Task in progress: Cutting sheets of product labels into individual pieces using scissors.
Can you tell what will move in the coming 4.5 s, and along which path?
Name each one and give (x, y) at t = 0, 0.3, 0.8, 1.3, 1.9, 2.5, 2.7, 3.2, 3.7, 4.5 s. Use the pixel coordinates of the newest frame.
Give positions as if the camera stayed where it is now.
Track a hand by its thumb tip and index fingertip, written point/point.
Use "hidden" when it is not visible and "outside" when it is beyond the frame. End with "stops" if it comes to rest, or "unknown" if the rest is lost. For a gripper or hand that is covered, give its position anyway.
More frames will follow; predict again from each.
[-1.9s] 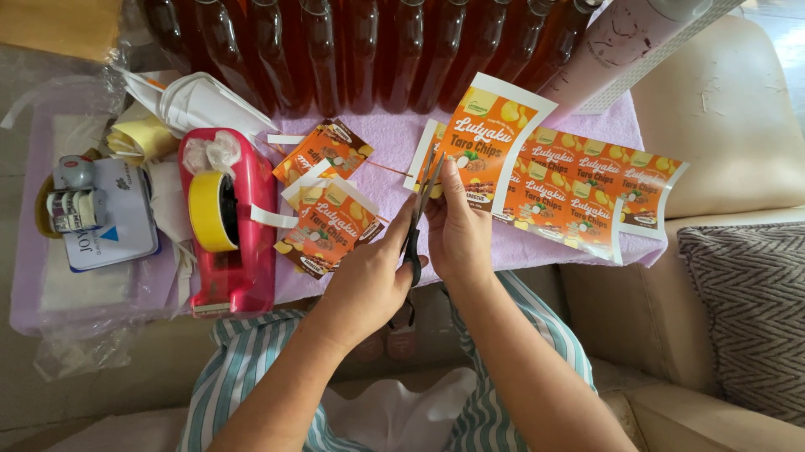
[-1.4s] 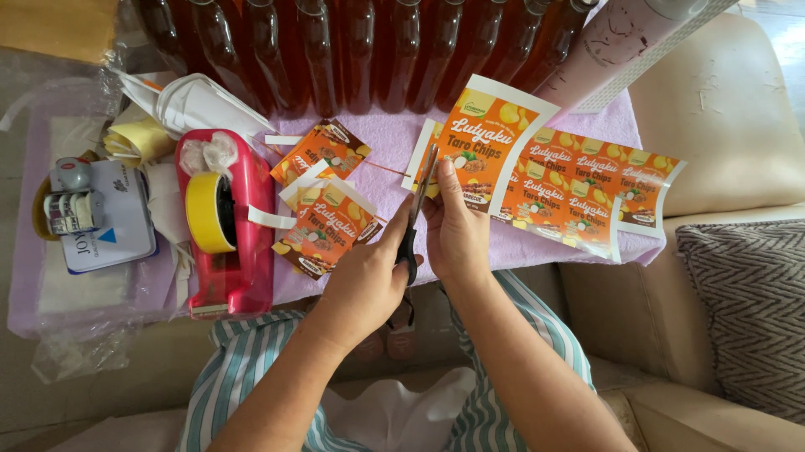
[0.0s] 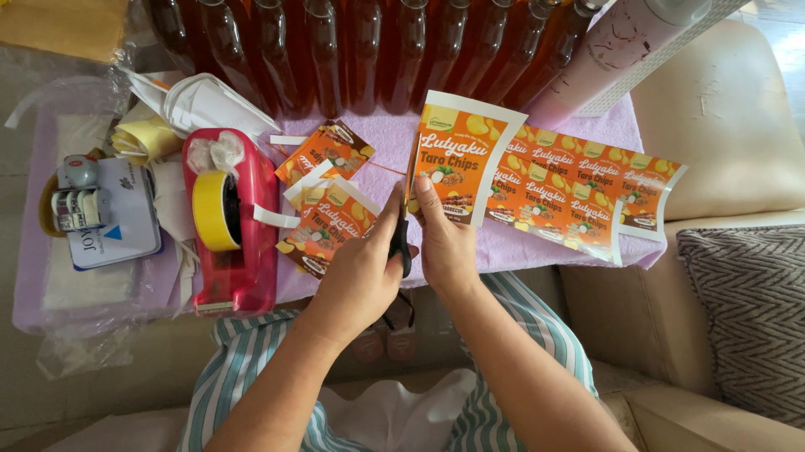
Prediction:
black-handled scissors: (402, 213) (399, 213) (390, 211) (383, 211) (377, 205) (324, 181) (314, 169) (369, 198) (400, 219) (398, 216)
orange taro chips label: (458, 158) (449, 161) (435, 167) (418, 173) (413, 176) (412, 155) (402, 172) (469, 148) stops
left hand: (413, 256)/(401, 189) (413, 254)/(396, 177) (403, 252)/(385, 172) (402, 243)/(372, 160) (399, 237)/(367, 156) (349, 184)/(332, 169) (345, 190)/(307, 152) (409, 230)/(381, 180) (417, 254)/(391, 195) (409, 252)/(389, 197)
right hand: (421, 176)/(433, 161) (413, 181)/(423, 166) (400, 190)/(412, 171) (384, 195)/(398, 173) (381, 198)/(385, 209) (404, 191)/(409, 191) (413, 204)/(421, 199) (419, 175)/(419, 177) stops

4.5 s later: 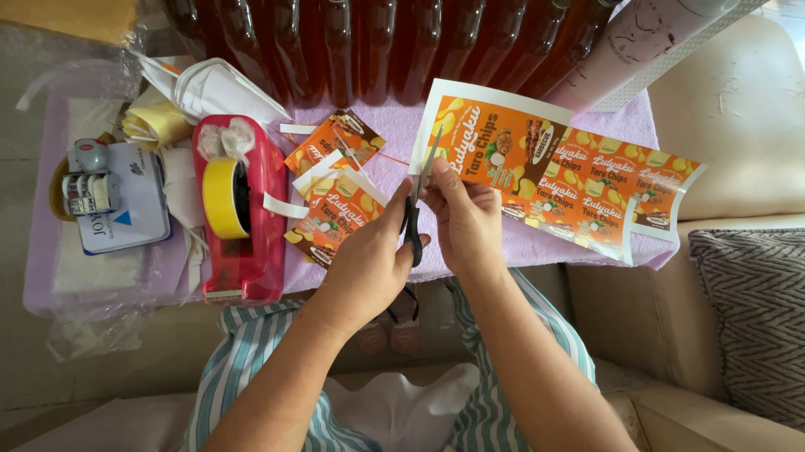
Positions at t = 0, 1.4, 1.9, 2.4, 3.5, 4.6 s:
black-handled scissors: (414, 203) (408, 195) (405, 196) (403, 197) (334, 157) (420, 218)
orange taro chips label: (493, 138) (472, 148) (472, 148) (460, 150) (408, 154) (499, 130)
short white paper strip: hidden hidden hidden (394, 150) hidden (317, 174)
left hand: (424, 240)/(406, 184) (424, 232)/(410, 197) (421, 227)/(409, 201) (426, 224)/(408, 198) (377, 182)/(347, 147) (431, 255)/(412, 199)
right hand: (438, 168)/(437, 163) (418, 170)/(419, 171) (415, 169)/(416, 170) (409, 174)/(415, 168) (424, 189)/(421, 168) (479, 149)/(478, 154)

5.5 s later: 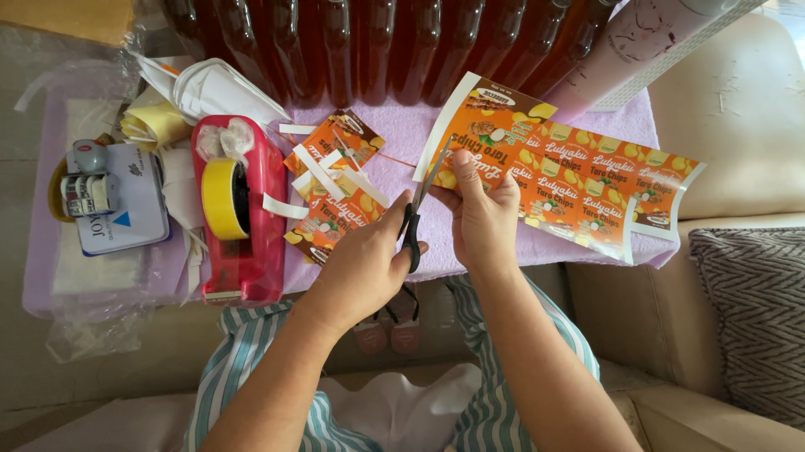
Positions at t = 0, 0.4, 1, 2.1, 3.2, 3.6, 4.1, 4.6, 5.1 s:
black-handled scissors: (414, 211) (415, 211) (412, 209) (412, 207) (399, 215) (398, 215) (399, 205) (396, 201) (321, 160)
orange taro chips label: (484, 136) (486, 134) (485, 137) (479, 137) (450, 151) (448, 150) (439, 156) (433, 162) (519, 166)
long white paper strip: hidden hidden hidden (433, 130) (406, 155) (403, 155) (394, 168) (392, 168) (349, 152)
left hand: (422, 248)/(408, 195) (423, 251)/(410, 195) (418, 249)/(408, 199) (418, 245)/(412, 198) (414, 236)/(403, 193) (412, 234)/(398, 188) (414, 227)/(399, 188) (409, 223)/(397, 188) (366, 194)/(340, 181)
right hand: (462, 150)/(464, 153) (462, 150)/(463, 153) (463, 147)/(465, 151) (454, 154)/(454, 157) (424, 174)/(425, 176) (419, 169)/(422, 170) (406, 179)/(410, 177) (409, 189)/(408, 187) (431, 163)/(431, 154)

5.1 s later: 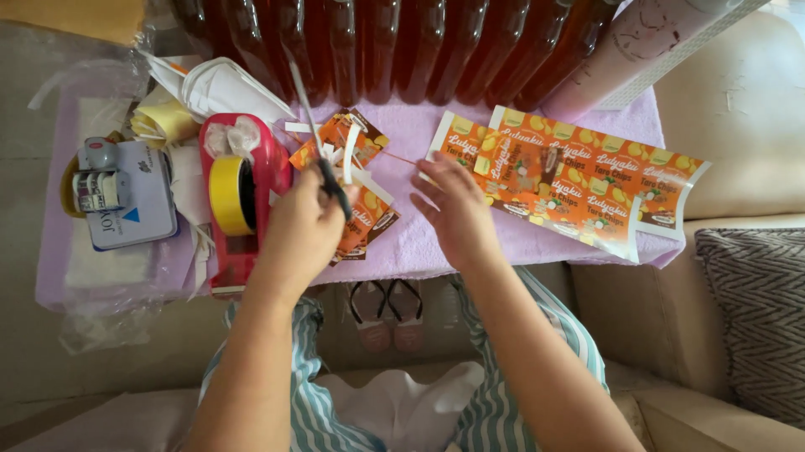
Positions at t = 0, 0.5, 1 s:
orange taro chips label: (357, 211) (372, 172) (368, 189)
left hand: (367, 195)/(342, 182) (347, 184)/(316, 148) (351, 183)/(332, 155)
right hand: (432, 164)/(432, 155) (414, 166)/(418, 150) (393, 185)/(407, 153)

